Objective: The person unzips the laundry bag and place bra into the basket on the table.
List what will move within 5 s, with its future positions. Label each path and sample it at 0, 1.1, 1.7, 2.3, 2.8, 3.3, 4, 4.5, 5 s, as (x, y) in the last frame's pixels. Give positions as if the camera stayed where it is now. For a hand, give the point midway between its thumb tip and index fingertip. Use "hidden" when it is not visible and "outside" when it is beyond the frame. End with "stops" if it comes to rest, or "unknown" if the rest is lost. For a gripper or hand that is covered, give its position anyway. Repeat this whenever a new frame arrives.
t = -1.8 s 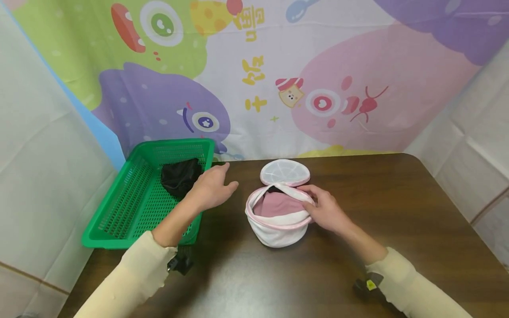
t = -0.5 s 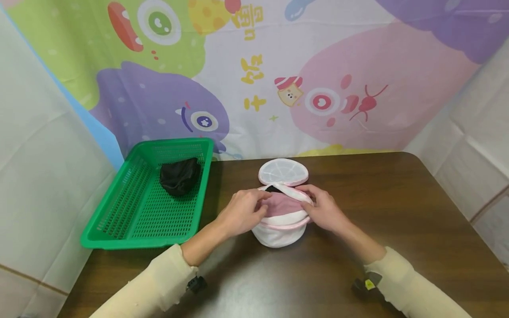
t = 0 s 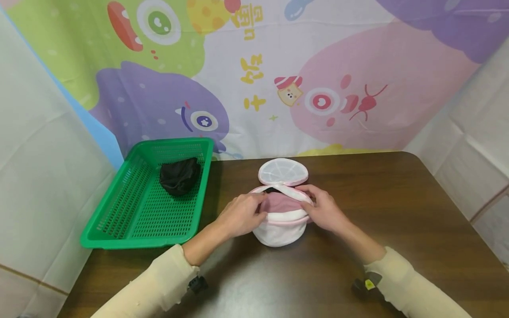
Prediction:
pink and black bra: (280, 203) (277, 203) (277, 204) (277, 207) (278, 208) (279, 207) (273, 203) (268, 197) (267, 195)
left hand: (262, 208) (258, 203) (260, 201) (264, 207) (264, 206) (261, 203) (254, 199) (247, 194) (247, 193)

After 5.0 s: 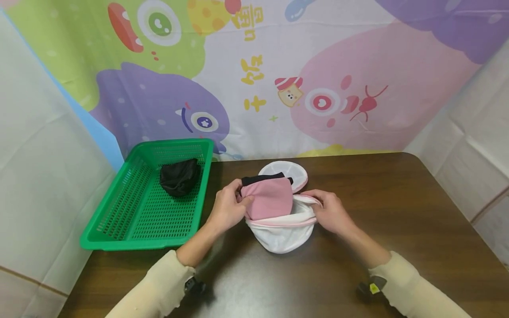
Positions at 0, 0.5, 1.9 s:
pink and black bra: (267, 196) (264, 190) (235, 176)
left hand: (248, 194) (241, 188) (216, 174)

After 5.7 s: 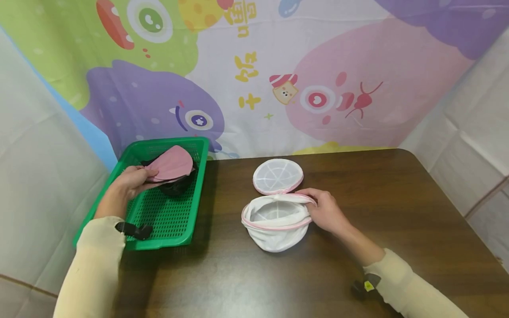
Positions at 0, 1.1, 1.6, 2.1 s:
right hand: (296, 196) (297, 194) (299, 191) (304, 183)

